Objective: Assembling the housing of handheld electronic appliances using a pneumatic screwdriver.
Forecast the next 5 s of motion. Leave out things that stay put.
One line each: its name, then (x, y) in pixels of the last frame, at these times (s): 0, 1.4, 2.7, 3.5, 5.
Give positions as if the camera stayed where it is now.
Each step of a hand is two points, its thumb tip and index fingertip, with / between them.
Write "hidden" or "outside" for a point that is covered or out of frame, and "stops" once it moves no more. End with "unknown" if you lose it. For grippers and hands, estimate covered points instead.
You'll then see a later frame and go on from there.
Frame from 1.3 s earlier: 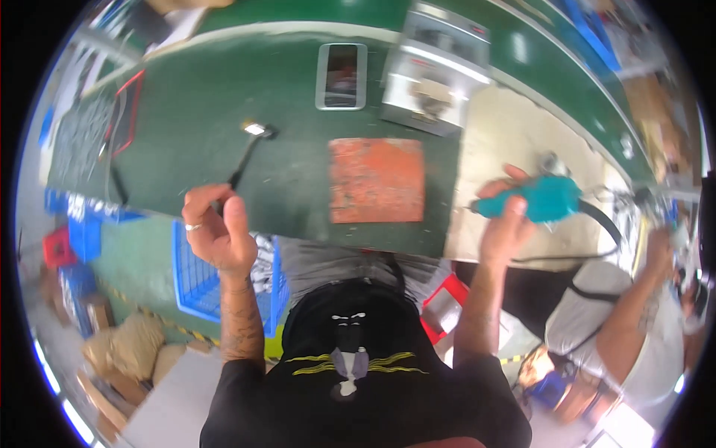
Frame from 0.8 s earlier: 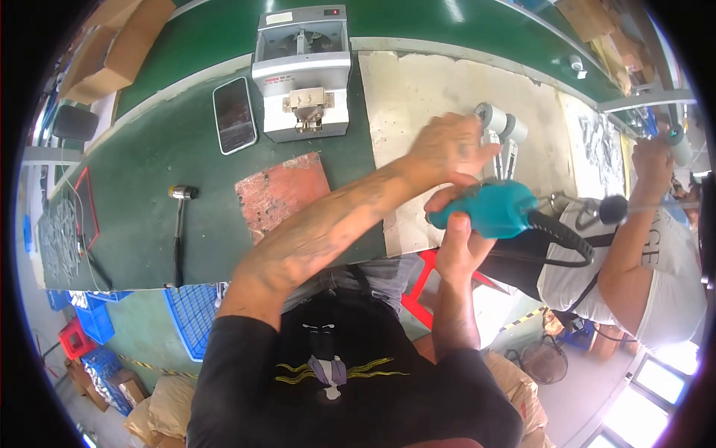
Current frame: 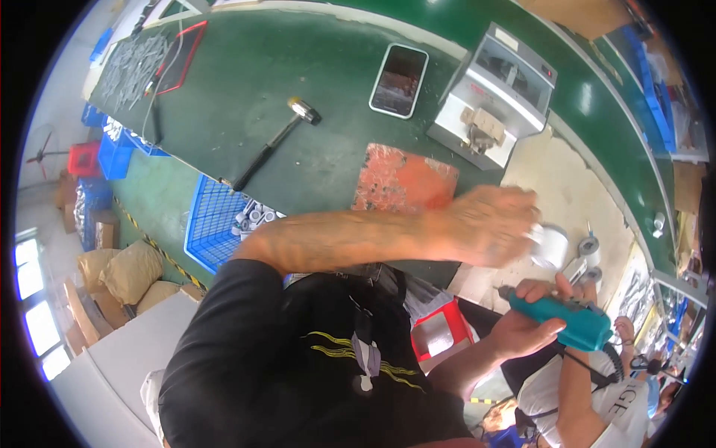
teal powered screwdriver: (562, 319) (548, 169) (561, 128) (534, 194) (537, 325)
white handheld appliance: (539, 243) (448, 189) (450, 190) (446, 190) (190, 78)
white handheld appliance: (582, 255) hidden hidden hidden (537, 194)
left hand: (524, 239)/(530, 220) (440, 203)/(449, 171) (436, 194)/(447, 172) (437, 191)/(449, 169) (524, 238)/(533, 210)
right hand: (566, 325)/(559, 272) (549, 148)/(510, 128) (549, 101)/(525, 95) (526, 182)/(505, 154) (526, 345)/(519, 280)

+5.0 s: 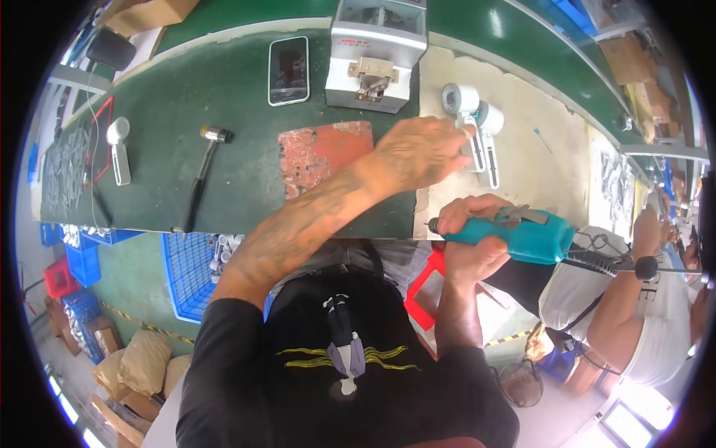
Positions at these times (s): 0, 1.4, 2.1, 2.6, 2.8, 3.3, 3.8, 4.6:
teal powered screwdriver: (509, 233) (441, 38) (441, 86) (438, 89) (435, 85) (428, 88) (433, 75) (456, 108)
white handheld appliance: (464, 116) (384, 154) (378, 148) (378, 147) (377, 148) (376, 149) (378, 150) (382, 145)
left hand: (467, 161)/(466, 132) (373, 171)/(371, 141) (369, 166)/(365, 132) (371, 167)/(365, 132) (372, 167)/(366, 132) (369, 168)/(366, 135) (370, 166)/(361, 133) (364, 157)/(364, 135)
right hand: (503, 256)/(473, 199) (415, 19)/(401, 28) (426, 77)/(405, 70) (420, 76)/(410, 72) (423, 73)/(410, 73) (422, 83)/(396, 84) (410, 64)/(394, 72) (437, 94)/(412, 82)

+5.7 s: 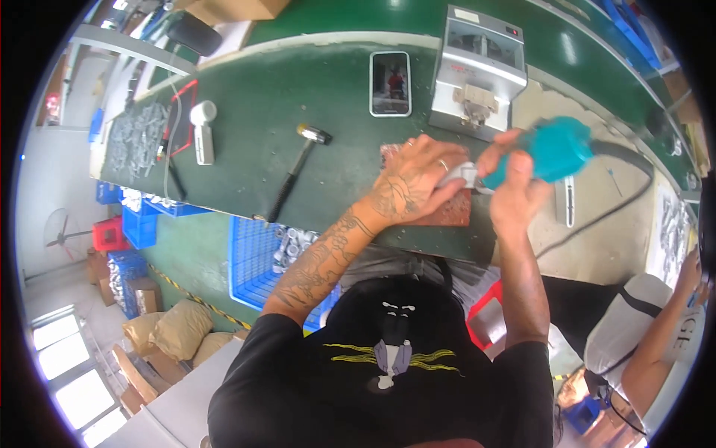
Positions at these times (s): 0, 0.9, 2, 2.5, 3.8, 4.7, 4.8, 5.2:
teal powered screwdriver: (540, 155) (573, 188) (585, 226) (584, 228) (545, 131) (544, 113) (554, 100) (554, 87)
white handheld appliance: (461, 176) (217, 139) stops
white handheld appliance: (568, 196) (568, 196) (572, 173) (496, 181) (462, 169) (465, 170) (464, 175) (470, 176)
left hand: (458, 185)/(462, 161) (274, 124)/(255, 108) (554, 182)/(546, 161) (462, 193)/(463, 172) (465, 187)/(464, 154) (466, 185)/(465, 156) (463, 185)/(463, 158) (477, 182)/(475, 159)
right hand: (524, 154)/(504, 140) (565, 191)/(547, 157) (579, 240)/(563, 215) (575, 226)/(558, 190) (544, 122)/(508, 102) (529, 98)/(508, 96) (535, 80)/(513, 75) (525, 87)/(530, 74)

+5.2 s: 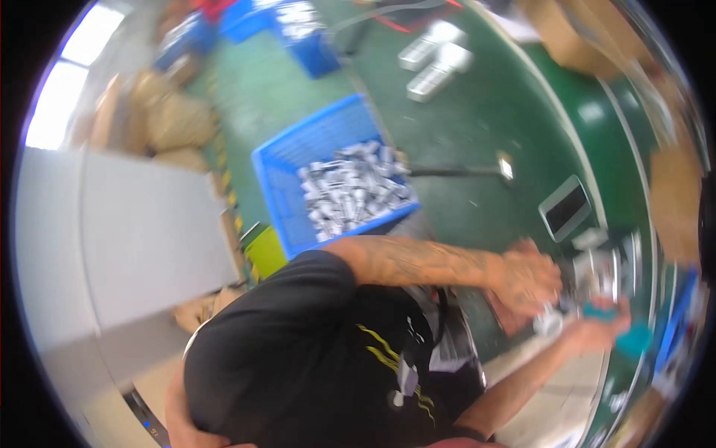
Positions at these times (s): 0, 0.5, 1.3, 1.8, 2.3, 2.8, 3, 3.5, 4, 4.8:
teal powered screwdriver: (619, 329) (587, 364) (587, 356) (608, 389) (596, 330) (586, 318) (592, 353) (597, 345) stops
white handheld appliance: (547, 318) (541, 308) (538, 313) (533, 318) (468, 89) (456, 86) (491, 102) (475, 102) (457, 95) (452, 72)
left hand: (534, 319)/(546, 306) (530, 306)/(539, 295) (530, 309)/(547, 300) (515, 297)/(533, 297) (451, 95)/(455, 78) (444, 99)/(446, 81) (472, 115)/(475, 95) (457, 113)/(459, 96) (439, 106)/(438, 87) (436, 87)/(430, 66)
right hand: (611, 313)/(618, 308) (592, 365)/(592, 326) (587, 354)/(577, 328) (615, 376)/(616, 357) (591, 316)/(601, 321) (580, 301)/(586, 306) (590, 335)/(589, 328) (599, 333)/(593, 322) (599, 336)/(591, 321) (599, 335)/(598, 323)

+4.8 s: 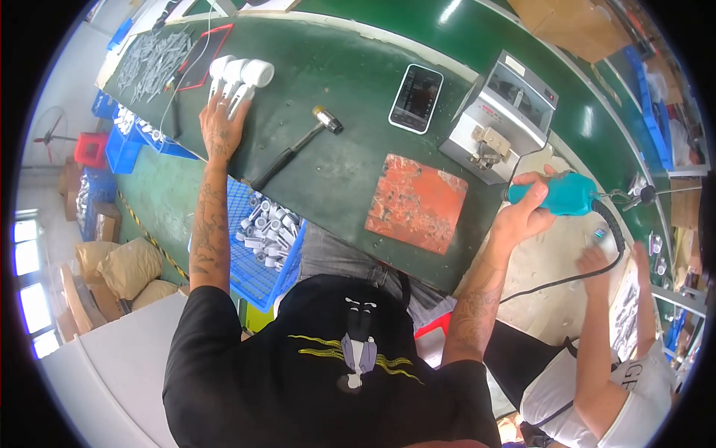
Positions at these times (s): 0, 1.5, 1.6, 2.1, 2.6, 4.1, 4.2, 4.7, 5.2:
teal powered screwdriver: (556, 195) (550, 193) (550, 193) (553, 195) (561, 242) (550, 222) (543, 222) (544, 240) (536, 231)
black-handled mallet: (294, 148) (294, 148) (299, 146) (261, 105) stops
white handheld appliance: hidden (555, 254) (555, 254) (555, 254) (555, 254) (464, 223) stops
left hand: (246, 105)/(232, 94) (233, 167)/(226, 166) (287, 163)/(277, 152) (258, 123)/(247, 117) (460, 176)/(461, 156) (454, 226)/(455, 204) (455, 227)/(454, 203) (451, 231)/(452, 207) (448, 230)/(449, 210)
right hand: (545, 183)/(542, 170) (540, 182)/(543, 169) (538, 178)/(538, 167) (535, 178)/(538, 171) (544, 228)/(556, 212) (565, 227)/(526, 167) (550, 222)/(516, 168) (560, 248)/(523, 185) (555, 245)/(520, 179)

